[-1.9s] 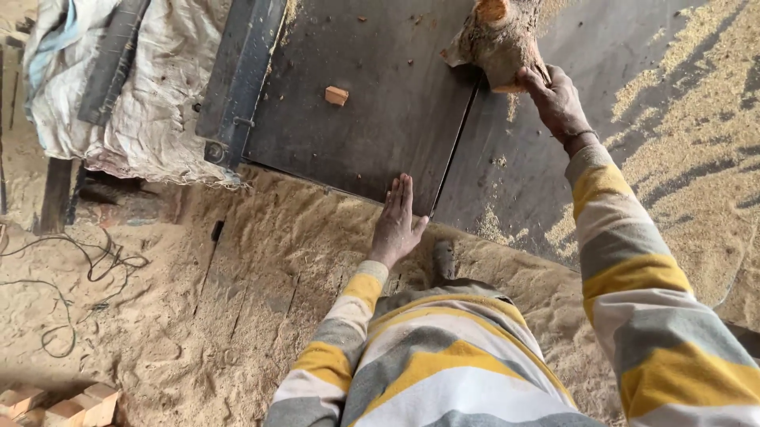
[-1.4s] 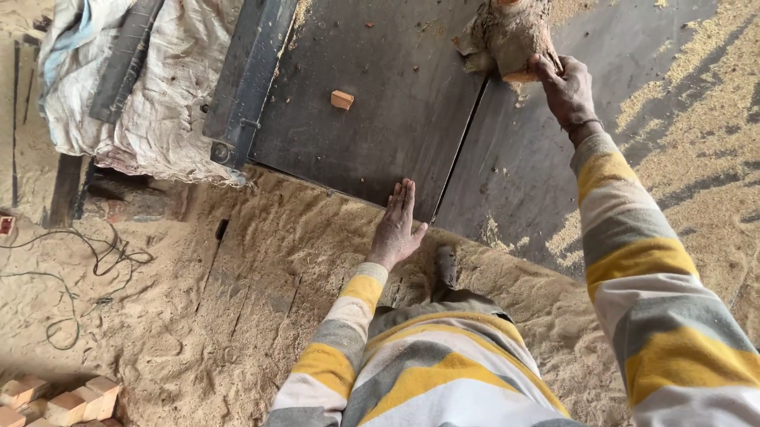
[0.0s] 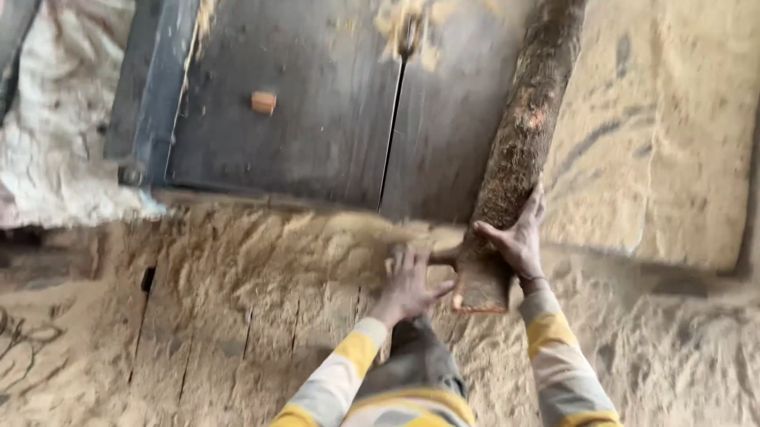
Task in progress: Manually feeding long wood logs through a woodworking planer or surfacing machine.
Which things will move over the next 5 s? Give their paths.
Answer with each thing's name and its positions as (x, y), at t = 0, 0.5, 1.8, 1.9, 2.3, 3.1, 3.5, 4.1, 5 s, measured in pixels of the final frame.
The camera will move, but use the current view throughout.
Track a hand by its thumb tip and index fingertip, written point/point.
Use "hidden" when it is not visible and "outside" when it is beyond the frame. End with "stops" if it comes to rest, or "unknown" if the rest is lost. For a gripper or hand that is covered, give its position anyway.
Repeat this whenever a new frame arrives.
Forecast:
rough-barked log with a thin side branch: (531, 119) (410, 267) (404, 158) (408, 149) (414, 88) (436, 42) (385, 157) (370, 197) (362, 106)
left hand: (454, 286)/(431, 236) outside/(350, 426) (395, 370)/(389, 309) (400, 354)/(392, 298) (411, 285)/(398, 233) (457, 161)/(418, 121) (363, 353)/(342, 308) (335, 408)/(308, 355) (341, 239)/(327, 211)
right hand: (474, 225)/(546, 179) (359, 419)/(422, 370) (392, 312)/(430, 259) (395, 292)/(431, 241) (408, 219)/(445, 172) (425, 105)/(450, 66) (350, 287)/(405, 240) (327, 342)/(380, 303) (310, 235)/(318, 208)

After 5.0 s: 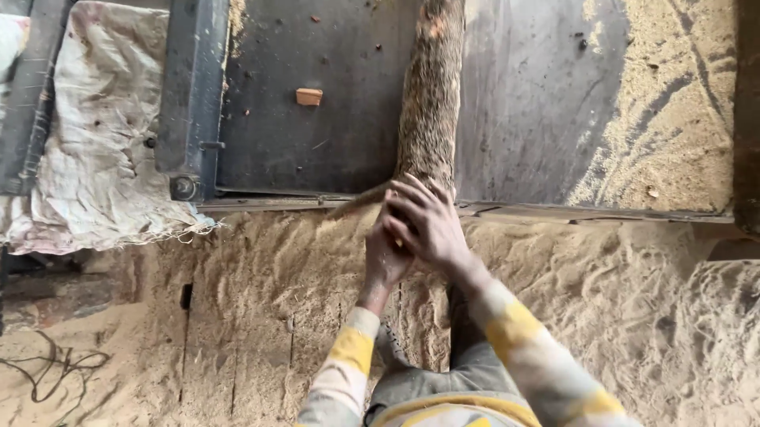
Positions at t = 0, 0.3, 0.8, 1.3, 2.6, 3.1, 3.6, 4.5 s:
rough-barked log with a thin side branch: (433, 77) (432, 46) (429, 8) (452, 153) (455, 64) (460, 22) outside outside
left hand: (417, 225)/(397, 197) (413, 166)/(397, 147) (386, 111)/(380, 92) (466, 316)/(456, 276) (454, 190)/(436, 139) (453, 135)/(413, 115) (429, 154)/(413, 134) (432, 152)/(416, 135)
right hand: (388, 222)/(390, 194) (389, 165)/(384, 144) (376, 93)/(372, 79) (461, 311)/(453, 302) (470, 138)/(480, 112) (477, 56)/(484, 40) outside outside

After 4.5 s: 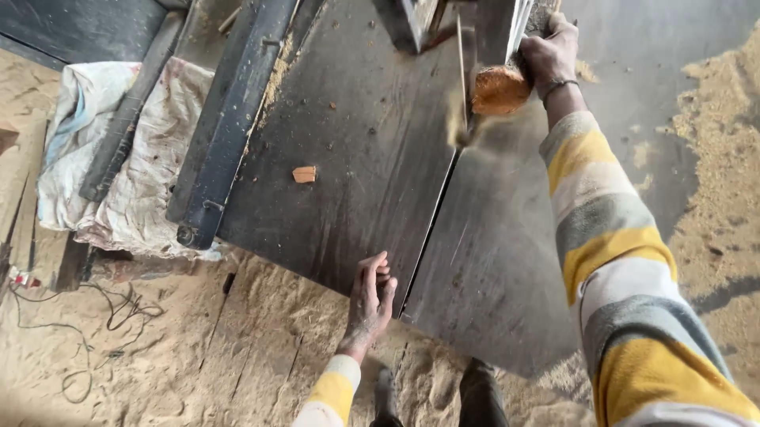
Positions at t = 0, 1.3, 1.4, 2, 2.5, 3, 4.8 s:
rough-barked log with a thin side branch: (508, 47) (364, 266) (376, 254) (403, 205) (416, 178) (380, 186) hidden
smoother log with a thick forked stub: outside outside outside outside outside (636, 365) (315, 392)
left hand: (393, 277)/(386, 253) (355, 390)/(340, 351) (366, 373)/(349, 334) (399, 287)/(385, 260) (406, 234)/(386, 218) (477, 390)/(467, 350) outside
right hand: (519, 35)/(527, 21) (359, 321)/(412, 299) (373, 302)/(421, 279) (479, 252)/(500, 231) (733, 400)/outside (574, 378)/(653, 357) outside

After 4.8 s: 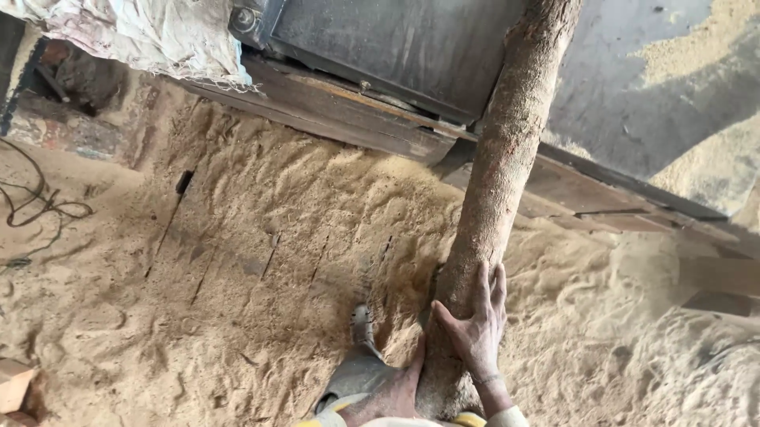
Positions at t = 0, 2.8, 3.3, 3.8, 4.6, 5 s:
smoother log with a thick forked stub: (505, 160) (508, 159) (529, 88) (556, 26) (539, 42) (465, 138)
right hand: (435, 305)/(489, 261) (437, 320)/(502, 270) (468, 238)/(524, 192) (491, 148)/(546, 98) (450, 150)/(521, 112) (369, 270)/(440, 236)

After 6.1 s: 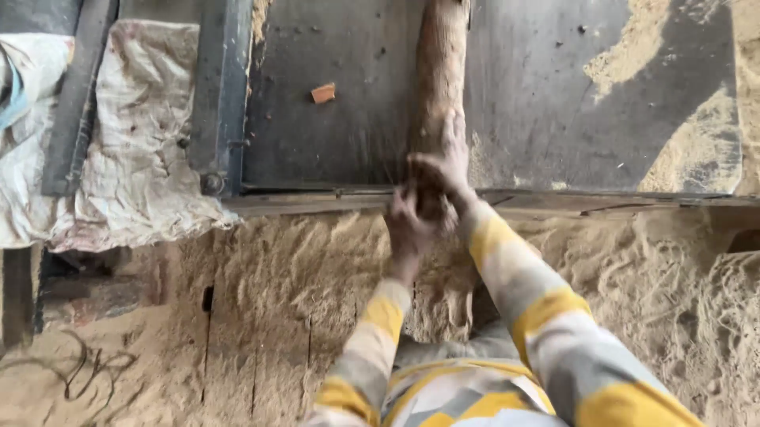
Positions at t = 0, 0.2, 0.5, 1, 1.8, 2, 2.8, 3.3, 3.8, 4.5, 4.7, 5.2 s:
smoother log with a thick forked stub: (439, 83) (447, 68) (448, 47) (483, 125) (481, 100) (484, 75) outside outside (487, 49) (458, 93) (460, 84) (456, 31)
left hand: (451, 205)/(420, 182) (445, 154)/(409, 134) (447, 110)/(411, 95) (515, 283)/(492, 245) (500, 235)/(478, 200) (498, 196)/(475, 164) (507, 180)/(462, 151) (511, 180)/(465, 149) (494, 201)/(445, 168) (459, 210)/(435, 183) (463, 181)/(439, 154) (458, 110)/(414, 83)
right hand: (411, 159)/(458, 108) (433, 130)/(454, 98) (474, 144)/(484, 120) (563, 264)/(571, 245) (550, 227)/(547, 195) (547, 185)/(541, 157) (523, 31)/(528, 12) (514, 14)/(521, 2) (524, 146)/(530, 131) (499, 205)/(505, 190) (499, 178)/(506, 163) (492, 93)/(512, 82)

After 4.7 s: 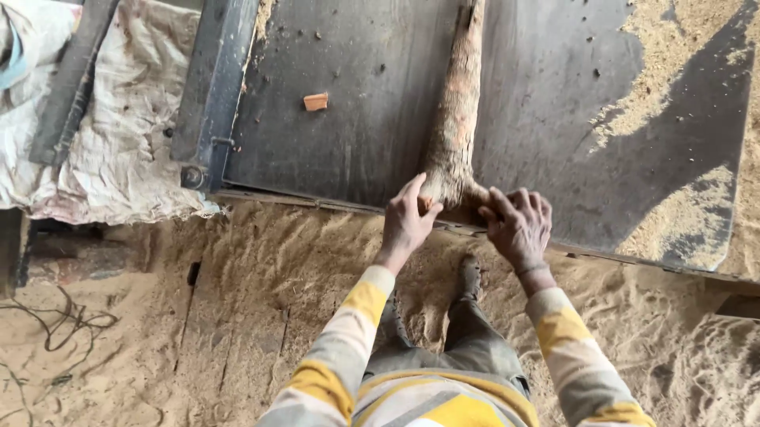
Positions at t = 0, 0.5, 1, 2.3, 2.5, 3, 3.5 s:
smoother log with a thick forked stub: (457, 101) (466, 38) (468, 3) (483, 138) (461, 123) (482, 134) (552, 86)
left hand: (442, 205)/(422, 173) (452, 127)/(410, 92) (444, 181)/(419, 154) (498, 297)/(467, 244) (478, 283)/(453, 242) (466, 278)/(450, 243) (509, 191)/(489, 151)
right hand: (482, 207)/(493, 192) (494, 113)/(519, 104) (496, 50)/(520, 42) (479, 182)/(507, 159) (448, 152)/(479, 134) (469, 164)/(502, 146) (615, 304)/(620, 295)

